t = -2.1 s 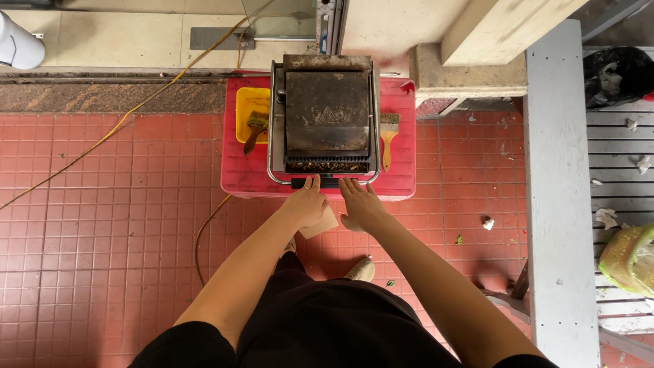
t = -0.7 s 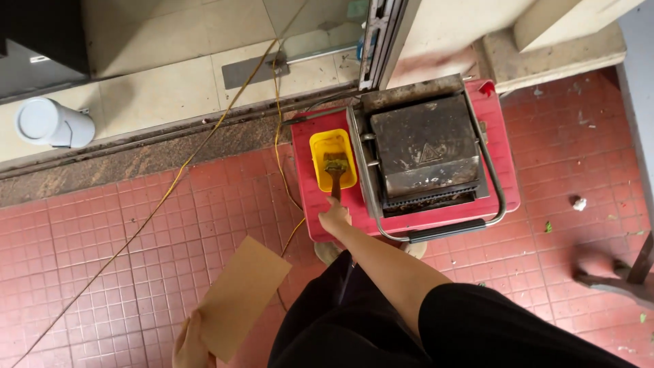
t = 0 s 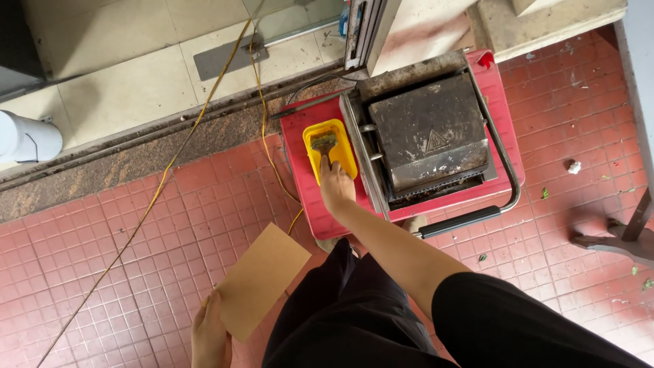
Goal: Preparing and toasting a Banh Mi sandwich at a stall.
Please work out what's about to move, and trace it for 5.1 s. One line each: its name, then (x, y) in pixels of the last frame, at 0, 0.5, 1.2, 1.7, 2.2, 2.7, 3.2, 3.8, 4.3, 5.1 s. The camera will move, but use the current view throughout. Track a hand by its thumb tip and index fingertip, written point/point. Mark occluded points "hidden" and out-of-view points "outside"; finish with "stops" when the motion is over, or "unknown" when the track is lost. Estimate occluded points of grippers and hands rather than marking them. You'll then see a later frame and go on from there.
brown paper bag: (262, 281) (259, 285) (262, 282) (260, 278) (264, 282) (356, 289) (423, 275) (274, 291) (226, 295) (234, 272)
basting brush with dark wooden handle: (325, 149) (323, 153) (319, 152) (321, 150) (323, 165) (421, 183) (539, 205) (379, 211) (310, 150) (303, 159)
left hand: (213, 293)/(224, 285) (213, 296)/(222, 290) (214, 290)/(226, 285) (212, 285)/(224, 280) (214, 296)/(227, 287) (310, 291)/(322, 284) (377, 265)/(390, 265) (232, 307)/(239, 301) (178, 307)/(189, 304) (186, 278)/(195, 279)
right hand: (325, 175)/(327, 155) (330, 180)/(329, 159) (317, 170)/(322, 158) (319, 168)/(325, 160) (328, 177)/(334, 177) (483, 189)/(455, 194) (600, 225)/(562, 218) (425, 220)/(407, 205) (314, 165)/(323, 152) (314, 176)/(320, 169)

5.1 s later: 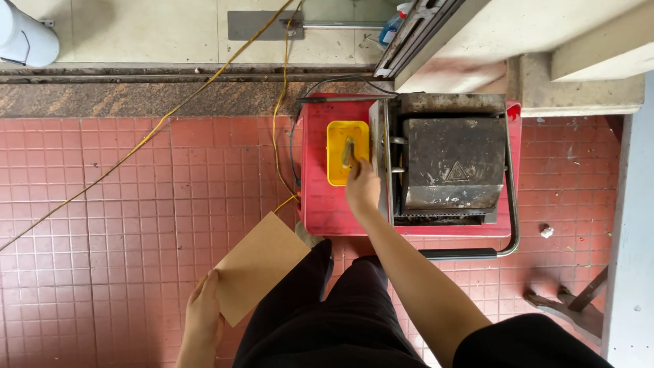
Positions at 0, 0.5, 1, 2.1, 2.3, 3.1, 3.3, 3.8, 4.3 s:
brown paper bag: (260, 268) (260, 270) (309, 281) (409, 238) (424, 217) (432, 255) (438, 249) (432, 261) (290, 309)
basting brush with dark wooden handle: (349, 156) (353, 165) (377, 167) (605, 205) (608, 209) (540, 220) (543, 237) (553, 208) (334, 186)
sandwich press lid with black handle: (454, 165) (454, 165) (454, 165) (423, 131) (441, 120) (432, 136) (434, 139) (449, 148) (464, 144)
left hand: (211, 273)/(217, 271) (211, 278)/(221, 275) (265, 281)/(274, 275) (422, 230)/(419, 224) (441, 207)/(432, 204) (448, 244)/(437, 240) (444, 241)/(444, 235) (434, 245)/(431, 239) (253, 320)/(250, 307)
right hand: (353, 172)/(358, 164) (361, 178)/(360, 174) (405, 196)/(402, 181) outside/(628, 235) outside/(628, 239) (584, 256)/(563, 245) (587, 275)/(566, 264) (599, 254)/(572, 235) (329, 188)/(330, 180)

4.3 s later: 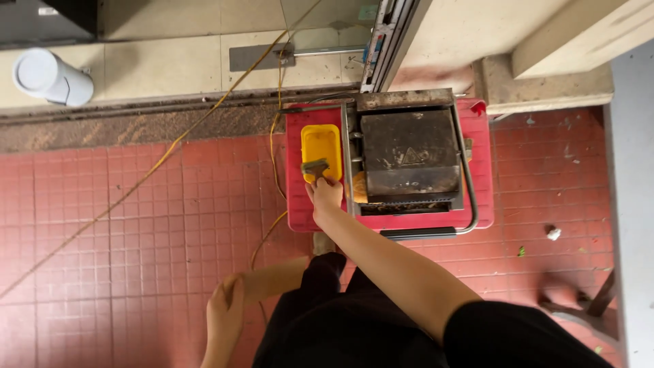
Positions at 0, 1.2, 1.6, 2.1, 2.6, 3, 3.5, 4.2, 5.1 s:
brown paper bag: (274, 279) (484, 328) outside (433, 274) (412, 210) (419, 208) (420, 155) (401, 149) (394, 152)
basting brush with dark wooden handle: (317, 172) hidden hidden hidden (351, 199) stops
sandwich press lid with black handle: (411, 155) (411, 155) (411, 155) (411, 155) (411, 155) (443, 113) (449, 94) (437, 116) (431, 125)
metal tongs: hidden outside outside outside (529, 352) (450, 238) (448, 223) (439, 222) (446, 169)
flattened toasted banh mi: (360, 187) (360, 187) (360, 187) (360, 187) (360, 187) (360, 187) (383, 175) (385, 201) (423, 183)
left hand: (239, 282)/(240, 273) (506, 307)/(491, 298) outside (459, 255)/(443, 247) (422, 190)/(413, 186) (438, 204)/(425, 202) (415, 102)/(396, 114) (398, 96)/(393, 104) (398, 102)/(377, 110)
right hand: (318, 180)/(321, 175) outside outside outside (445, 332)/(448, 329) (411, 234)/(412, 231) (411, 234)/(410, 231) (417, 242)/(416, 239) (444, 189)/(449, 180)

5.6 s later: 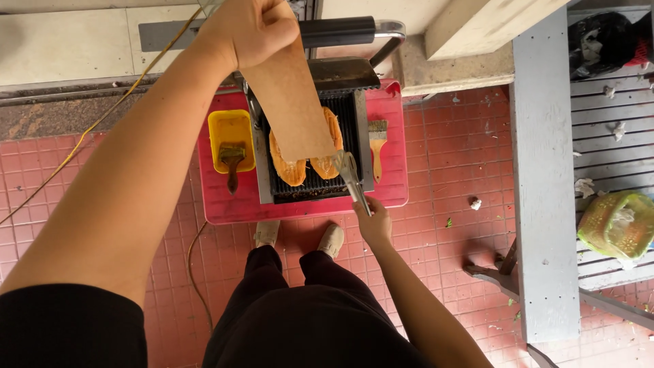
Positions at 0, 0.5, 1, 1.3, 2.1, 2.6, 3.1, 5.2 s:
brown paper bag: (289, 100) (290, 97) (285, 95) (295, 110) (365, 239) (377, 217) (358, 206) outside
sandwich press lid with black handle: (329, 72) (333, 68) (327, 62) (328, 61) (343, 105) (351, 83) (347, 70) hidden
metal tongs: (354, 182) (367, 175) (367, 174) (378, 175) (466, 286) (466, 356) (455, 347) (28, 132)
left hand: (286, 31)/(258, 44) (286, 24)/(277, 41) (279, 21)/(270, 35) (288, 41)/(273, 60) (368, 205)/(365, 198) (381, 193)/(378, 187) (366, 184)/(364, 174) outside
right hand: (354, 203)/(365, 197) (374, 195)/(382, 190) (371, 195)/(380, 190) (381, 196)/(388, 191) (445, 300)/(448, 301) (445, 358)/(438, 354) (429, 351)/(431, 355) (70, 179)/(88, 183)

